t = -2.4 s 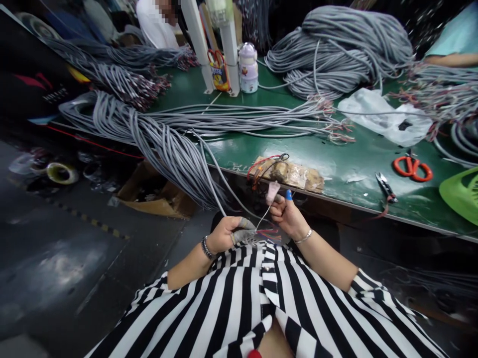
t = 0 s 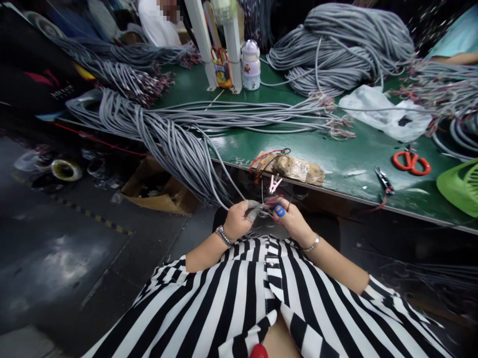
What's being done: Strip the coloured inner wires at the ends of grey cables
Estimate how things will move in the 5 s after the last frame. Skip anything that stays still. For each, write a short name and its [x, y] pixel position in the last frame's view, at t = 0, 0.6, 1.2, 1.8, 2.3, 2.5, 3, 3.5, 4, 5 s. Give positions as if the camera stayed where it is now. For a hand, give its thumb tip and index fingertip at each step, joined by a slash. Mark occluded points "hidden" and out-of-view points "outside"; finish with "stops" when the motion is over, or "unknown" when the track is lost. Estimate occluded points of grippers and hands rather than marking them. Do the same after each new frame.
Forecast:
grey cable with coloured inner wires: [233, 183] [234, 184] [232, 183] [231, 181] [226, 173] [226, 173] [228, 174] stops
left hand: [258, 210]/[259, 206] [254, 209]/[256, 205] [254, 207]/[253, 205] [258, 222]/[252, 230] [259, 198]/[261, 193] [262, 197]/[264, 192] [266, 199]/[267, 196] [266, 205]/[267, 202] [252, 222]/[257, 214] [261, 209]/[265, 204]
right hand: [273, 206]/[268, 207] [271, 213]/[271, 217] [276, 211]/[275, 200] [278, 218]/[272, 220] [286, 182]/[276, 198] [283, 175]/[276, 189] [280, 172]/[280, 189] [286, 173]/[278, 188] [288, 174]/[276, 188] [282, 169]/[272, 183]

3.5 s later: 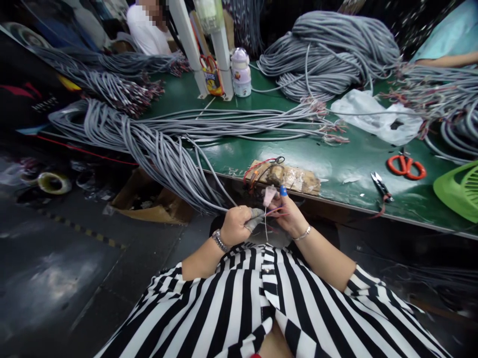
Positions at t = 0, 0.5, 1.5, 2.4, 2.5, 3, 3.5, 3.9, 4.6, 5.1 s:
grey cable with coloured inner wires: [222, 188] [224, 192] [222, 189] [239, 211] [239, 211] [239, 211] [239, 211] [239, 211] hidden hidden
bunch of grey cables with coloured ends: hidden hidden hidden hidden hidden [235, 149] [236, 79] [293, 178] [246, 244] [219, 225]
thin dark stripping blade: hidden hidden hidden [344, 180] [358, 173] [348, 177] [347, 177] [339, 176] hidden hidden
left hand: [261, 219]/[263, 215] [247, 239]/[253, 230] [257, 224]/[261, 218] [232, 172]/[237, 166] [230, 151]/[231, 143] [226, 154]/[223, 153] [239, 99]/[234, 109] [288, 186]/[283, 184] [257, 255]/[262, 250] [232, 234]/[242, 235]
right hand: [280, 184]/[274, 199] [283, 185]/[272, 200] [277, 180]/[267, 194] [330, 169]/[319, 176] [338, 165]/[322, 172] [327, 169]/[317, 172] [326, 170]/[317, 175] [325, 171]/[320, 175] [280, 232]/[274, 220] [289, 216]/[288, 213]

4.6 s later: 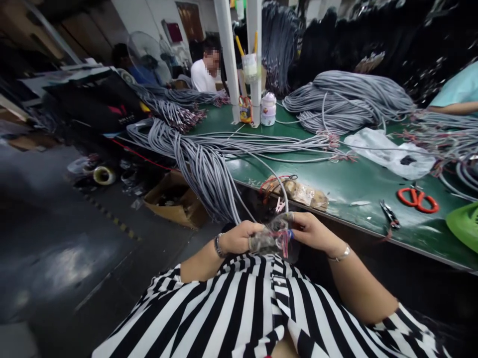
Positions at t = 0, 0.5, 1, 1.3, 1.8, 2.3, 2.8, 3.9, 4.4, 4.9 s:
bunch of grey cables with coloured ends: [258, 237] [236, 221] [252, 222] [248, 219] [243, 215] [244, 218] [239, 218] [233, 225] [246, 233] [247, 229]
thin dark stripping blade: hidden hidden hidden hidden hidden hidden hidden [262, 206] [273, 215] hidden
left hand: [266, 243]/[269, 246] [246, 228]/[254, 234] [265, 229]/[260, 232] [258, 219]/[256, 226] [249, 217]/[248, 223] [257, 224]/[254, 225] [246, 217]/[246, 220] [234, 231]/[240, 233] [257, 250]/[255, 244] [256, 237]/[256, 234]
right hand: [287, 231]/[283, 221] [296, 221]/[296, 221] [268, 226]/[274, 221] [269, 226]/[267, 225] [258, 227]/[262, 214] [260, 227]/[263, 231] [253, 247]/[256, 250] [250, 212]/[256, 221] [255, 217]/[259, 217] [255, 243]/[266, 245]

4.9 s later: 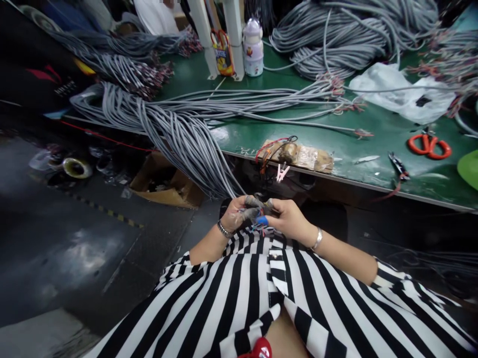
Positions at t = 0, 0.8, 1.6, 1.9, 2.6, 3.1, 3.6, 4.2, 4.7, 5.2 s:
bunch of grey cables with coloured ends: [246, 205] [236, 200] [241, 207] [243, 207] [243, 209] [243, 210] [244, 212] [249, 203] stops
left hand: [258, 212]/[258, 208] [246, 204]/[245, 198] [254, 218]/[256, 212] [258, 221]/[259, 214] [257, 220]/[261, 214] [260, 224]/[262, 218] [257, 230]/[260, 223] [267, 207]/[264, 214] [265, 208]/[260, 214] [263, 206]/[259, 204]
right hand: [258, 219]/[270, 218] [249, 228]/[252, 228] [271, 213]/[278, 217] [273, 216]/[283, 220] [272, 216]/[285, 221] [274, 212]/[283, 220] [268, 210]/[270, 219] [271, 206]/[277, 214] stops

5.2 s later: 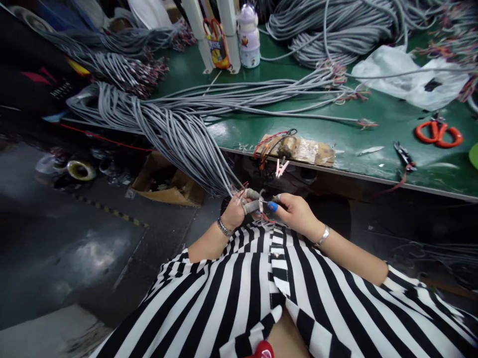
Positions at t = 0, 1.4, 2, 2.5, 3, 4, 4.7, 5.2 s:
left hand: [262, 203]/[258, 201] [256, 204]/[255, 208] [263, 207]/[258, 208] [264, 213]/[261, 215] [261, 209]/[258, 214] [259, 209]/[252, 213] [253, 205]/[253, 209] unknown
right hand: [271, 204]/[279, 212] [278, 202]/[285, 207] [260, 204]/[264, 204] [260, 193]/[266, 197] [260, 204]/[260, 193] [255, 204]/[258, 195] [256, 200]/[262, 194] [257, 201]/[263, 194]

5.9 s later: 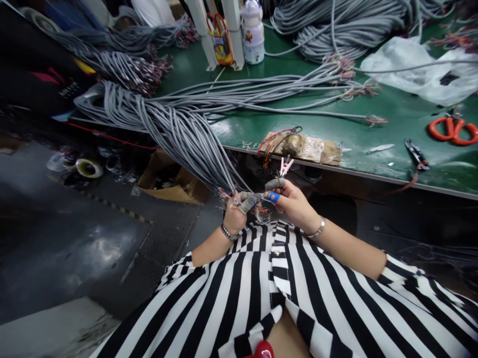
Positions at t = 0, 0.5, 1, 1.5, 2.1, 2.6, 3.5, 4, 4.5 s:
bunch of grey cables with coloured ends: [244, 200] [246, 200] [238, 194] [245, 192] [237, 191] [244, 190] [247, 209] [253, 203] [256, 197]
thin dark stripping blade: [283, 186] [284, 188] hidden hidden [282, 200] hidden hidden [290, 193] [302, 187]
left hand: [252, 199]/[255, 199] [260, 198]/[256, 200] [244, 185]/[247, 189] [256, 188]/[253, 188] [240, 177]/[242, 182] [255, 182]/[254, 181] [258, 226]/[258, 228] [267, 224]/[270, 222] [269, 217]/[274, 214]
right hand: [267, 194]/[270, 188] [272, 204]/[272, 196] [262, 227]/[260, 228] [260, 206]/[265, 201] [273, 205]/[275, 213] [266, 222]/[269, 227] [277, 212]/[275, 219] [278, 199]/[281, 205] [287, 186]/[294, 198]

